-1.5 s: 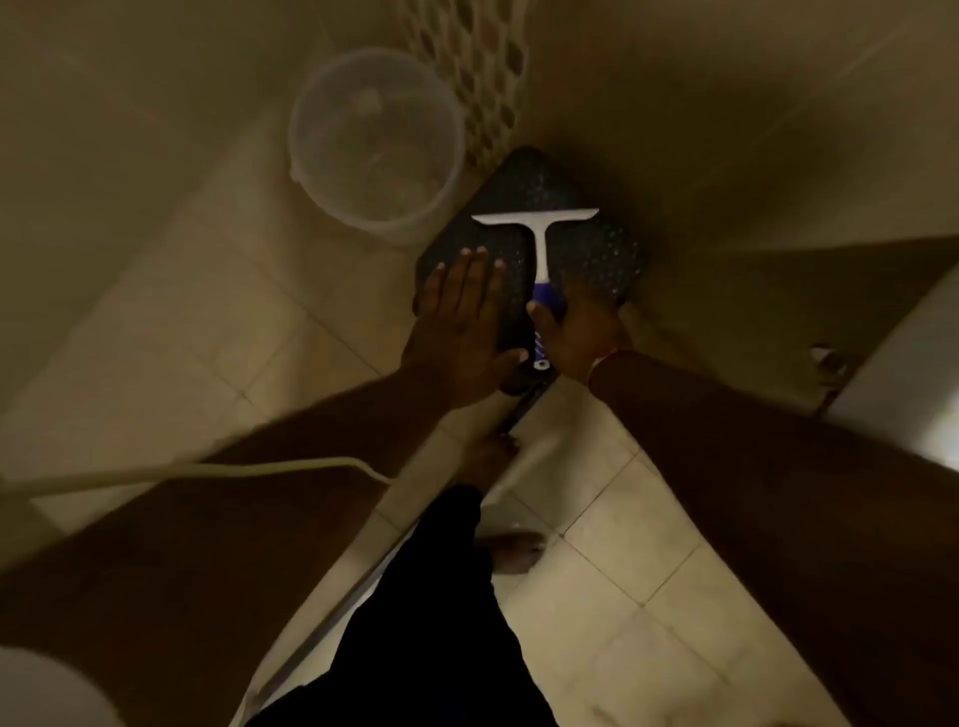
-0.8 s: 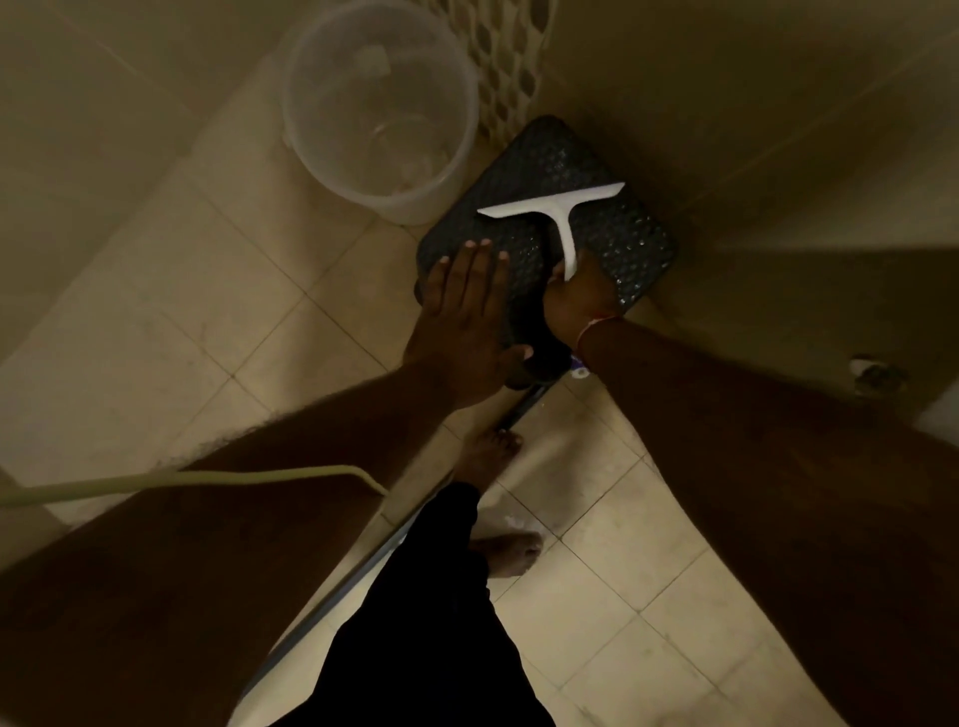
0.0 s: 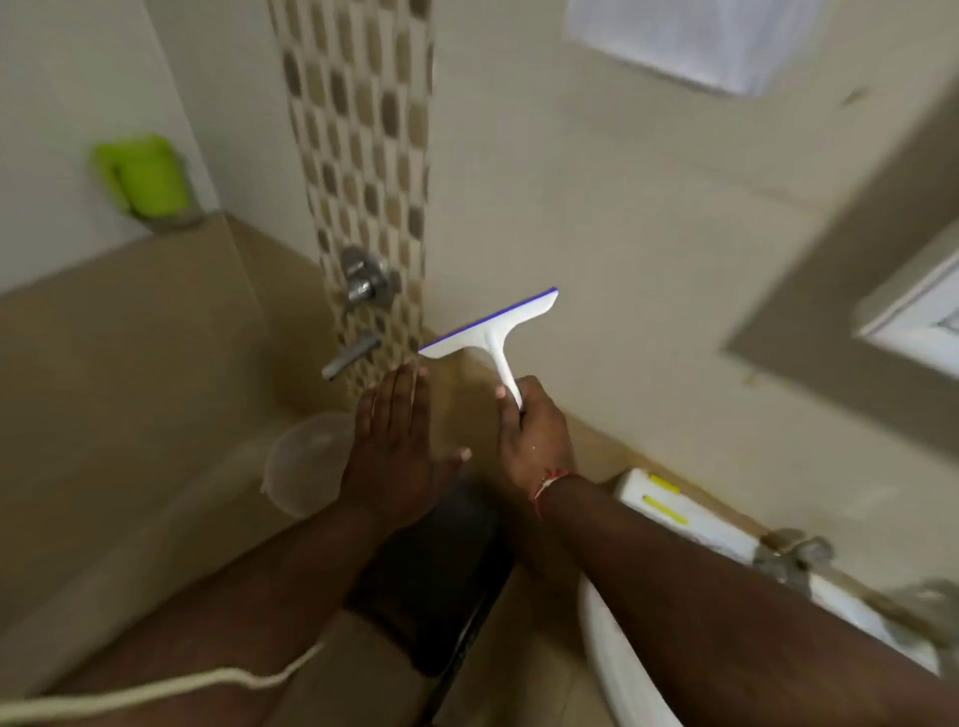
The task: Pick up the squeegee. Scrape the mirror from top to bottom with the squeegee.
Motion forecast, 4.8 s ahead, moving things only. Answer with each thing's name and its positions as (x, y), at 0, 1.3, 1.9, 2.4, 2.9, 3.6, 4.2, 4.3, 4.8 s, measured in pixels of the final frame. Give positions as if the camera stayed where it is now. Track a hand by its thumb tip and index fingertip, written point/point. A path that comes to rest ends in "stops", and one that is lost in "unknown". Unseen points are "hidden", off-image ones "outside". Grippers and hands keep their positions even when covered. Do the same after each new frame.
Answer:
white and blue squeegee: (496, 339) hidden hidden hidden hidden hidden outside outside outside

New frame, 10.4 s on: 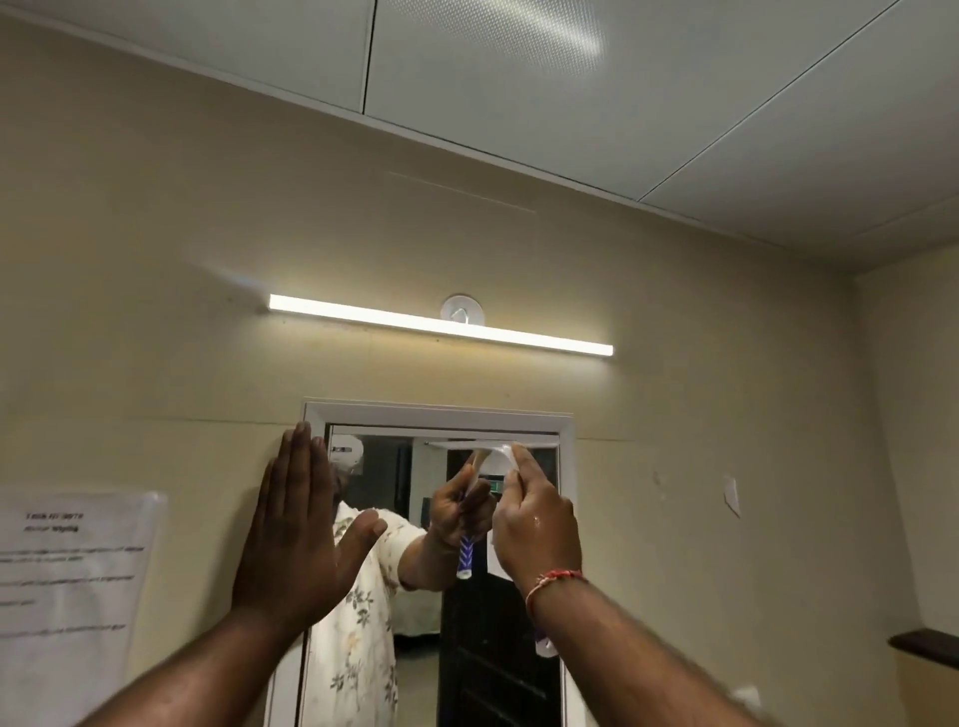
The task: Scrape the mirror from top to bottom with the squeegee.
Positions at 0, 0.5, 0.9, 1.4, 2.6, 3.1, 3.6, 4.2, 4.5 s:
white and blue squeegee: (506, 453) (504, 450) (509, 494) (507, 654) outside outside (454, 523) (447, 451) (449, 452)
left hand: (371, 521)/(312, 446) (374, 520)/(311, 445) (370, 535)/(310, 461) (354, 628)/(291, 561) outside/(276, 722) outside (331, 507)/(325, 443) (374, 482)/(329, 405) (377, 483)/(331, 405)
right hand: (514, 468)/(514, 441) (512, 466)/(515, 439) (515, 513)/(521, 484) (520, 684)/(524, 637) outside outside (466, 548)/(466, 513) (455, 465)/(461, 437) (454, 471)/(463, 438)

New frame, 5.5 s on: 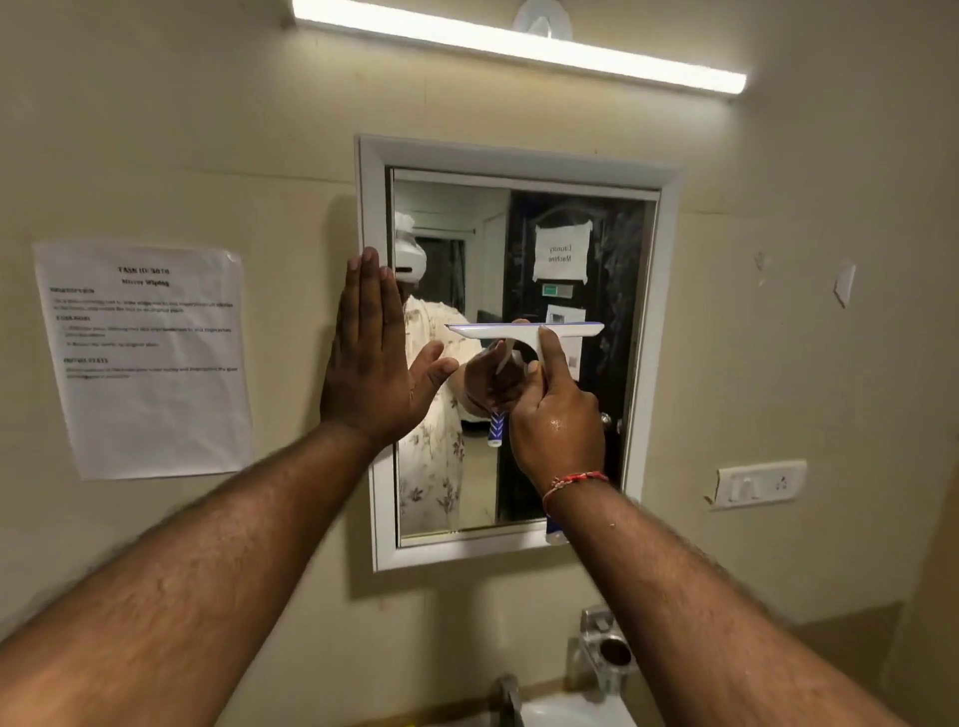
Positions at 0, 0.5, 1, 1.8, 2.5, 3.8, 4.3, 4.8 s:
white and blue squeegee: (533, 337) (529, 418) (529, 506) (527, 536) (485, 271) (482, 198) (479, 241) (475, 361)
left hand: (443, 346)/(376, 273) (442, 427)/(378, 363) (437, 522)/(381, 450) (419, 570)/(386, 485) (370, 306)/(361, 233) (372, 213)/(353, 139) (372, 266)/(347, 195) (378, 372)/(357, 310)
right hand: (539, 364)/(552, 323) (532, 448)/(550, 405) (535, 536)/(545, 491) (533, 564)/(540, 522) (492, 301)/(498, 258) (487, 213)/(500, 173) (483, 268)/(497, 223) (478, 385)/(491, 337)

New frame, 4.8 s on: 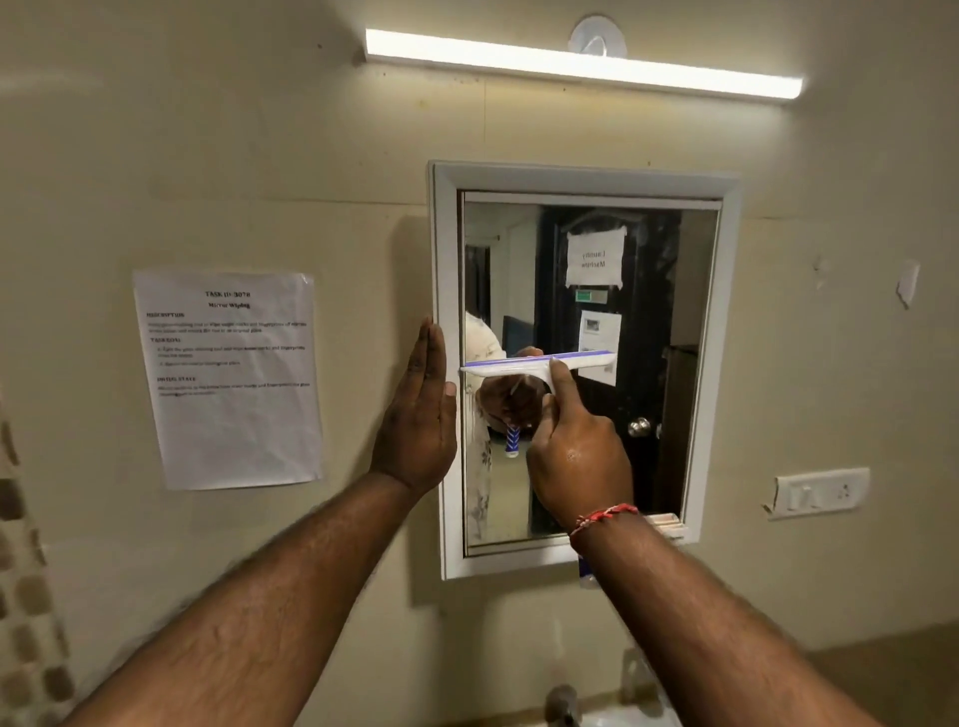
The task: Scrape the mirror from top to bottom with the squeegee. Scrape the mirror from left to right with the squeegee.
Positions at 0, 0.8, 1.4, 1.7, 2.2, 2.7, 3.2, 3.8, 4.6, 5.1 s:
white and blue squeegee: (545, 373) (543, 518) (541, 539) (537, 556) (539, 556) (545, 549) (532, 388) (491, 287) (485, 291) (529, 289)
left hand: (448, 385)/(429, 326) (453, 505)/(432, 456) (452, 546)/(433, 498) (447, 558)/(428, 508) (446, 568)/(430, 518) (445, 575)/(435, 518) (450, 340)/(435, 285) (438, 247)/(422, 194) (441, 249)/(422, 204) (440, 265)/(424, 208)
right hand: (550, 397)/(561, 349) (546, 556)/(560, 501) (549, 577)/(559, 526) (545, 594)/(556, 543) (545, 593)/(557, 542) (555, 586)/(557, 528) (577, 426)/(541, 362) (519, 303)/(491, 262) (504, 301)/(485, 265) (548, 301)/(530, 265)

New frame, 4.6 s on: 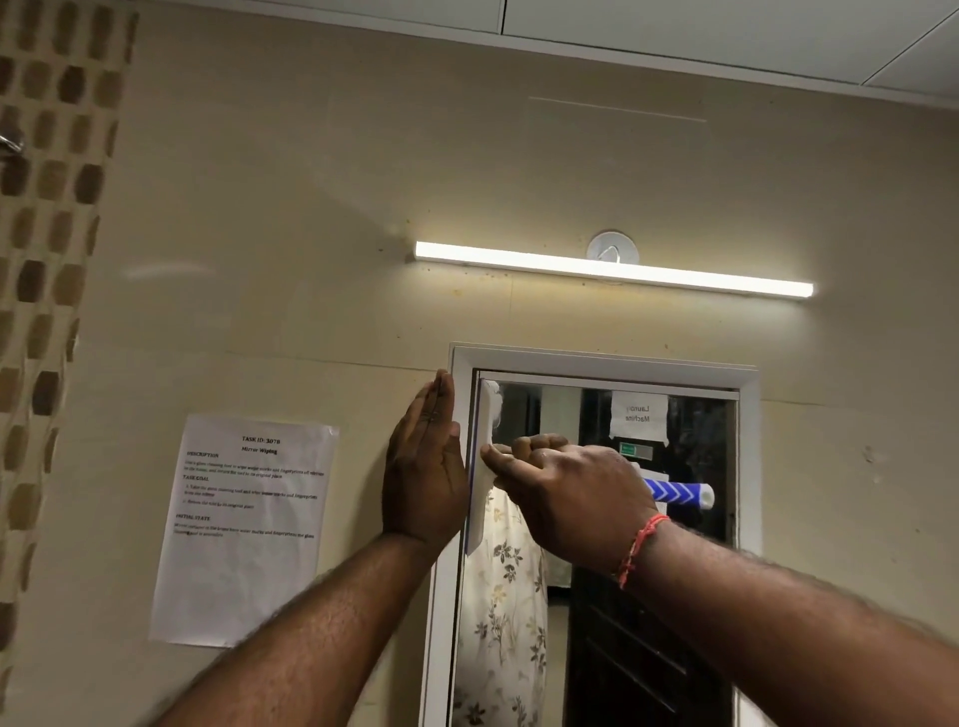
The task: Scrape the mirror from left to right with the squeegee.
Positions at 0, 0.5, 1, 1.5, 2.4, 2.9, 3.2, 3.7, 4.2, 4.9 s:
white and blue squeegee: (487, 469) (532, 471) (664, 482) (731, 486) (656, 532) (479, 569) (472, 573) (472, 578) (481, 582) (656, 599)
left hand: (451, 424)/(440, 381) (450, 436)/(441, 385) (455, 456)/(442, 406) (452, 474)/(441, 421) (441, 505)/(437, 449) (439, 524)/(433, 469) (437, 530)/(433, 475) (435, 540)/(431, 486) (435, 543)/(432, 489) (468, 552)/(463, 501)
right hand: (505, 482)/(489, 443) (550, 485)/(534, 447) (690, 493)/(668, 453) (753, 496)/(725, 460) (685, 547)/(657, 504) (491, 588)/(475, 550) (488, 592)/(473, 550) (488, 595)/(475, 552) (497, 599)/(486, 558) (680, 623)/(657, 579)

